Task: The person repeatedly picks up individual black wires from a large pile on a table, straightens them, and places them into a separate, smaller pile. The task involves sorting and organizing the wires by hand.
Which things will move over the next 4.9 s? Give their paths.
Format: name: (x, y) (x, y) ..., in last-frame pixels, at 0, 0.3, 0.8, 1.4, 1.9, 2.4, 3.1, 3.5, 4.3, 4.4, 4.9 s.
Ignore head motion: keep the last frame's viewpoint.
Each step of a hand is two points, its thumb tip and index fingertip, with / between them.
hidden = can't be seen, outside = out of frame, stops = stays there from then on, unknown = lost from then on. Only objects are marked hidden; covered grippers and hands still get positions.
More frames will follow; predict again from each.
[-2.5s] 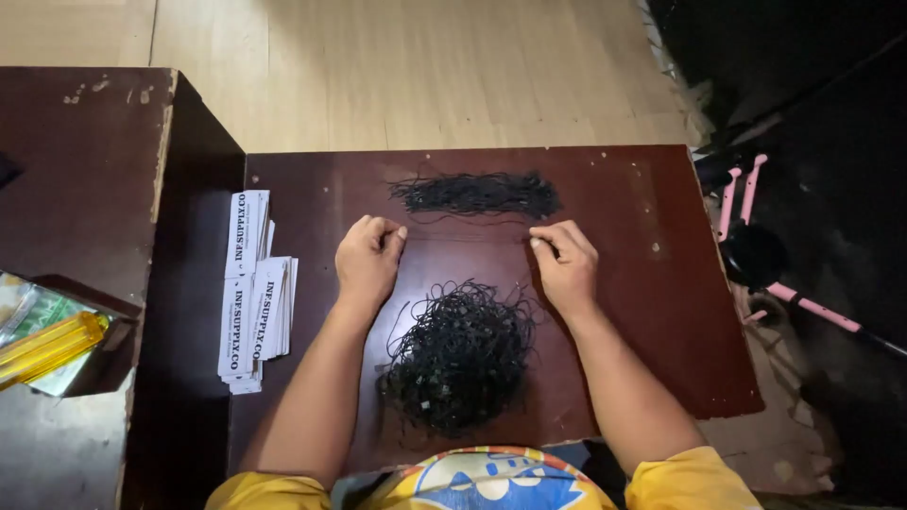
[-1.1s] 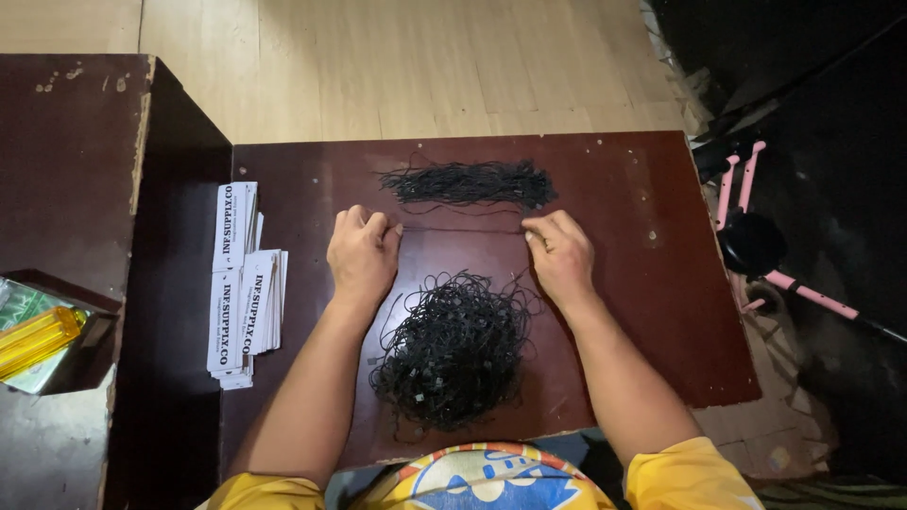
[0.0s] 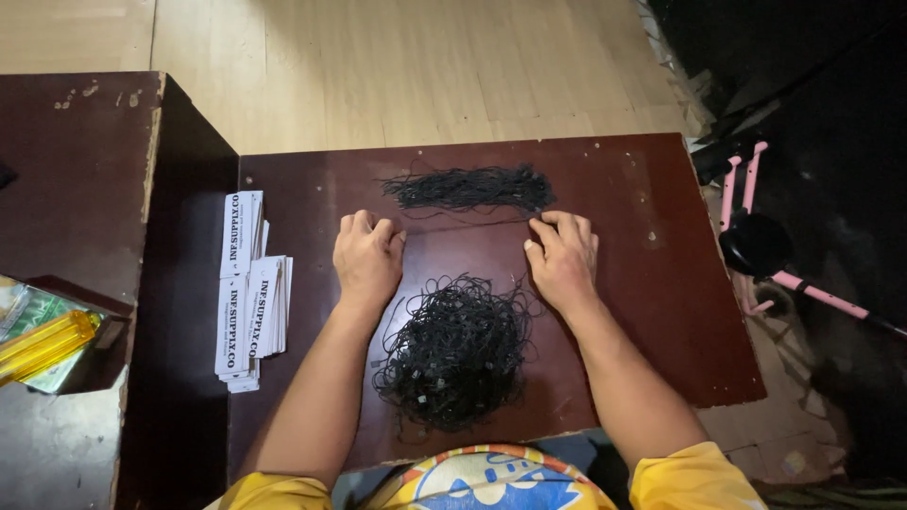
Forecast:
thin black wire: hidden hidden hidden hidden hidden hidden (487, 283) (488, 289) (478, 240) stops
left hand: (399, 237)/(388, 240) (401, 234)/(391, 230) (427, 253)/(422, 237) (458, 309)/(457, 298) (467, 288)/(458, 286) (488, 300)/(482, 247) (485, 306)/(480, 282) (494, 315)/(488, 310) (425, 251)/(425, 249) (406, 243)/(402, 243) (482, 296)/(476, 297)
right hand: (529, 243)/(532, 226) (529, 241)/(530, 219) (503, 253)/(497, 225) (485, 274)/(478, 268) (478, 286)/(473, 272) (476, 289)/(480, 283) (493, 269)/(499, 271) (486, 275)/(487, 275) (538, 232)/(535, 224) (542, 232)/(539, 227) (469, 296)/(461, 269)

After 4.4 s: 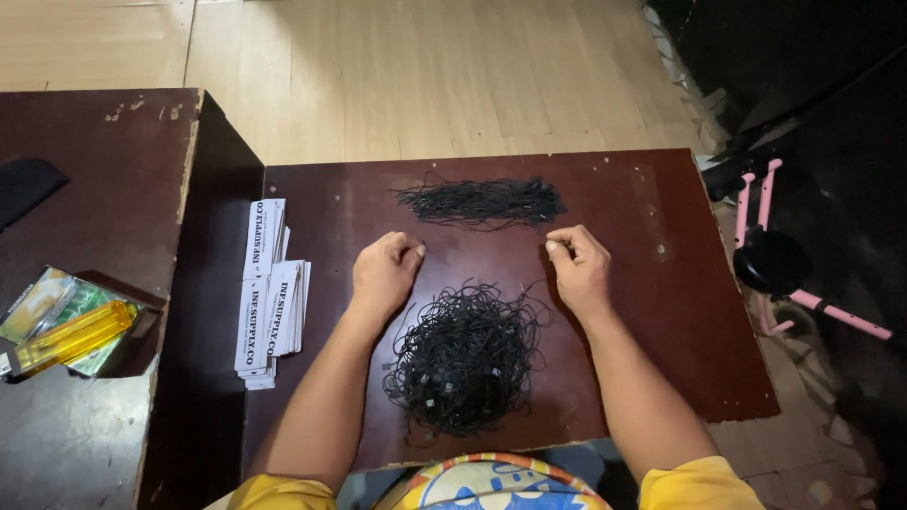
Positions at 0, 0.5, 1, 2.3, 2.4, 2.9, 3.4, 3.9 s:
thin black wire: (485, 248) (482, 249) (480, 250) (486, 244) (485, 243) (485, 229) stops
left hand: (420, 252)/(415, 252) (492, 302)/(486, 303) (426, 251)/(424, 249) (408, 247)/(411, 242) (412, 254)/(416, 248) (432, 258)/(422, 233) (444, 260)/(424, 226) (442, 263)/(417, 217)
right hand: (552, 242)/(549, 237) (479, 303)/(472, 276) (539, 247)/(531, 244) (564, 247)/(555, 235) (558, 250)/(545, 245) (541, 250)/(542, 238) (539, 253)/(545, 233) (540, 251)/(539, 230)

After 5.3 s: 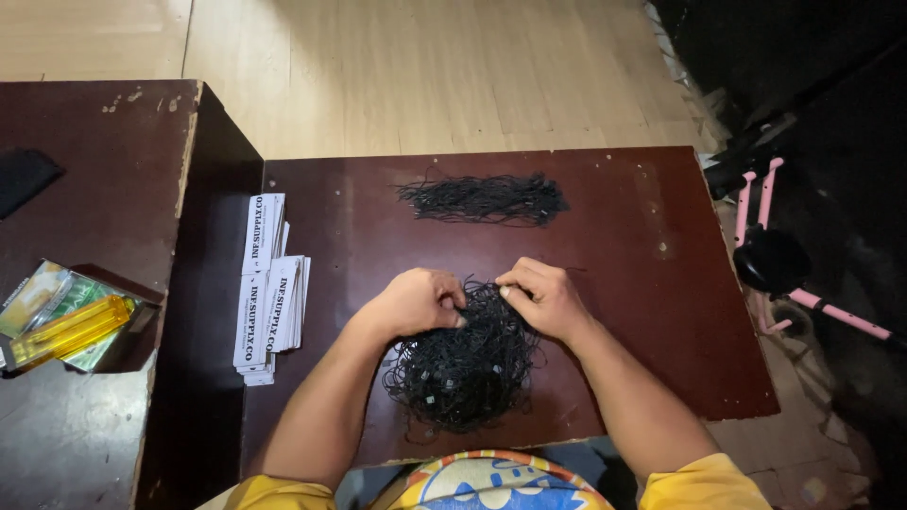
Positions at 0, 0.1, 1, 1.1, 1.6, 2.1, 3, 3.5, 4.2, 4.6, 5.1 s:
thin black wire: hidden hidden hidden hidden (487, 283) (489, 277) (507, 257) (486, 245) (495, 238) (491, 240) (485, 241)
left hand: (460, 324)/(462, 306) (458, 309)/(458, 303) (473, 300)/(474, 286) (474, 298)/(475, 285) (477, 299)/(479, 284) (476, 292)/(477, 277) (470, 276)/(474, 281) (431, 251)/(423, 249) (463, 270)/(464, 234) (451, 271)/(439, 237) (443, 265)/(427, 233)
right hand: (503, 287)/(497, 287) (502, 285)/(494, 284) (481, 295)/(492, 297) (482, 294)/(485, 295) (503, 277)/(493, 275) (508, 274)/(502, 271) (564, 237)/(562, 235) (545, 248)/(544, 240) (558, 251)/(546, 248) (560, 249)/(549, 246) (556, 255)/(541, 250)

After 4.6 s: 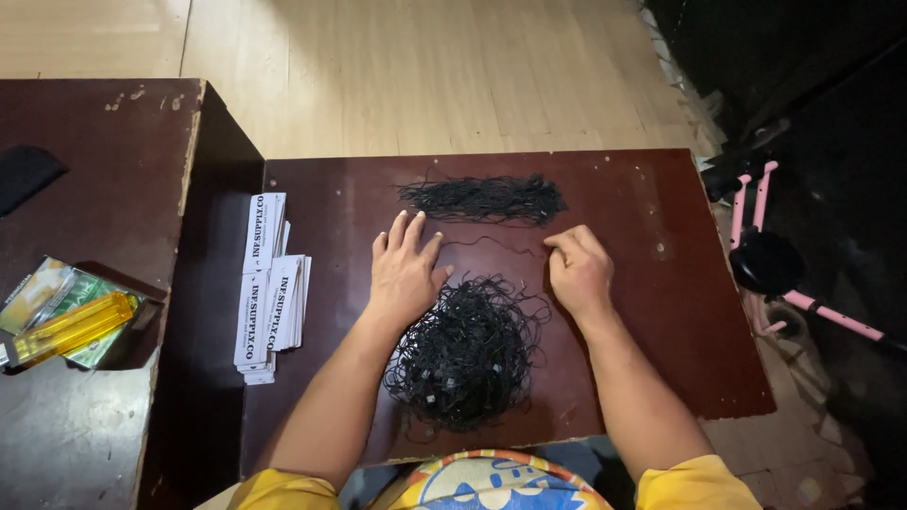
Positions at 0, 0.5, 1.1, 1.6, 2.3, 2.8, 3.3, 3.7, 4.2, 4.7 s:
left hand: (450, 270)/(439, 237) (443, 264)/(427, 233) (444, 262)/(421, 232) (454, 263)/(425, 225) (450, 263)/(423, 219) (431, 242)/(429, 226) (479, 460)/(482, 437) (464, 255)/(458, 251) (462, 327)/(462, 292) (468, 321)/(467, 301)
right hand: (559, 249)/(548, 246) (555, 255)/(540, 250) (553, 252)/(546, 241) (535, 252)/(546, 230) (537, 253)/(545, 232) (559, 241)/(559, 225) (556, 191)/(548, 182) (519, 255)/(510, 248) (483, 310)/(478, 298) (497, 271)/(491, 263)

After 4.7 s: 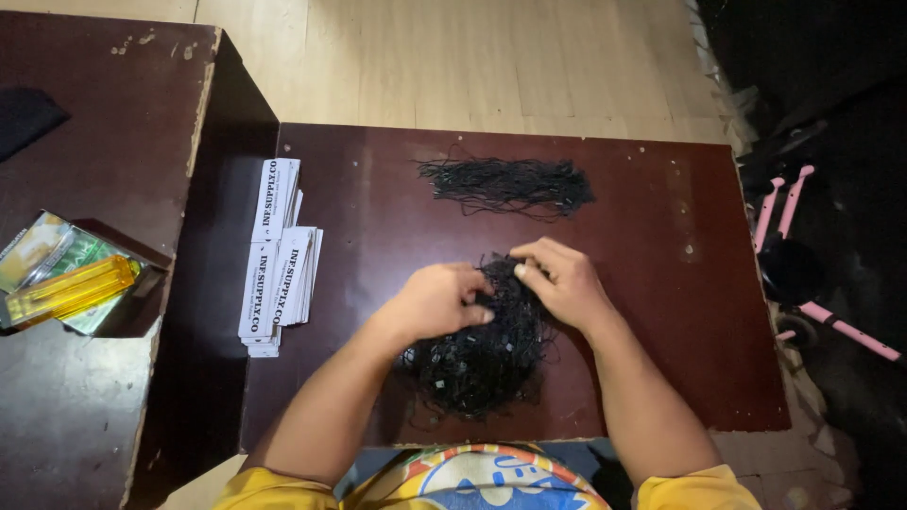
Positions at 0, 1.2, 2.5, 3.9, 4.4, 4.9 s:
thin black wire: hidden hidden (486, 267) (507, 239) (504, 236) (512, 225)
left hand: (483, 317)/(484, 296) (483, 295)/(489, 282) (437, 295)/(432, 284) (454, 251)/(451, 253) (444, 234)/(430, 233) (465, 246)/(464, 215)
right hand: (519, 267)/(513, 258) (501, 286)/(498, 285) (526, 264)/(521, 249) (569, 230)/(571, 227) (567, 242)/(569, 237) (566, 242)/(569, 237)

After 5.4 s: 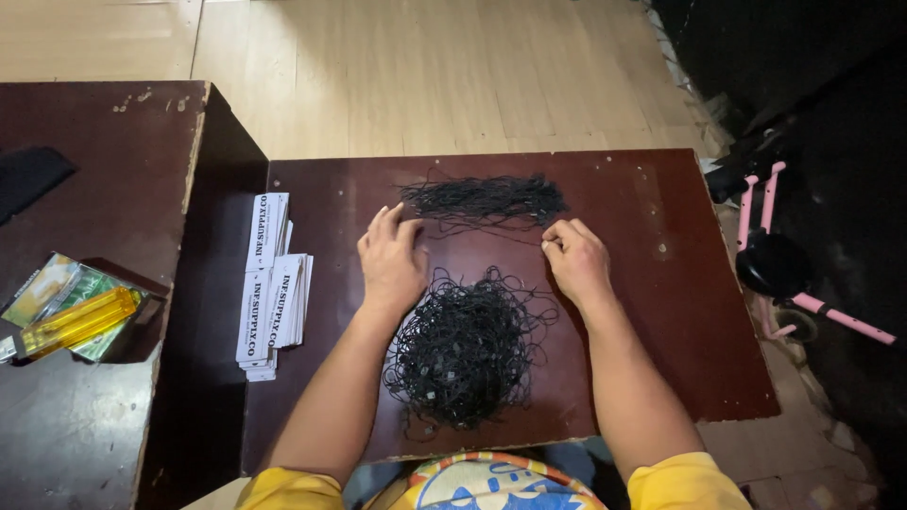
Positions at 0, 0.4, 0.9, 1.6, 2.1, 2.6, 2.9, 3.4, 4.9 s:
thin black wire: hidden hidden hidden hidden hidden hidden (492, 277) (495, 272) (489, 248)
left hand: (424, 250)/(420, 225) (439, 258)/(438, 227) (421, 256)/(422, 252) (442, 262)/(439, 231) (455, 267)/(465, 243) (489, 309)/(493, 269) (477, 292)/(479, 292) (463, 309)/(472, 303) (420, 248)/(425, 238)
right hand: (546, 245)/(547, 240) (547, 246)/(548, 240) (557, 239)/(553, 234) (548, 247)/(539, 234) (474, 284)/(471, 279) (484, 276)/(483, 283) (511, 262)/(510, 252) (521, 254)/(520, 245) (566, 243)/(557, 236)

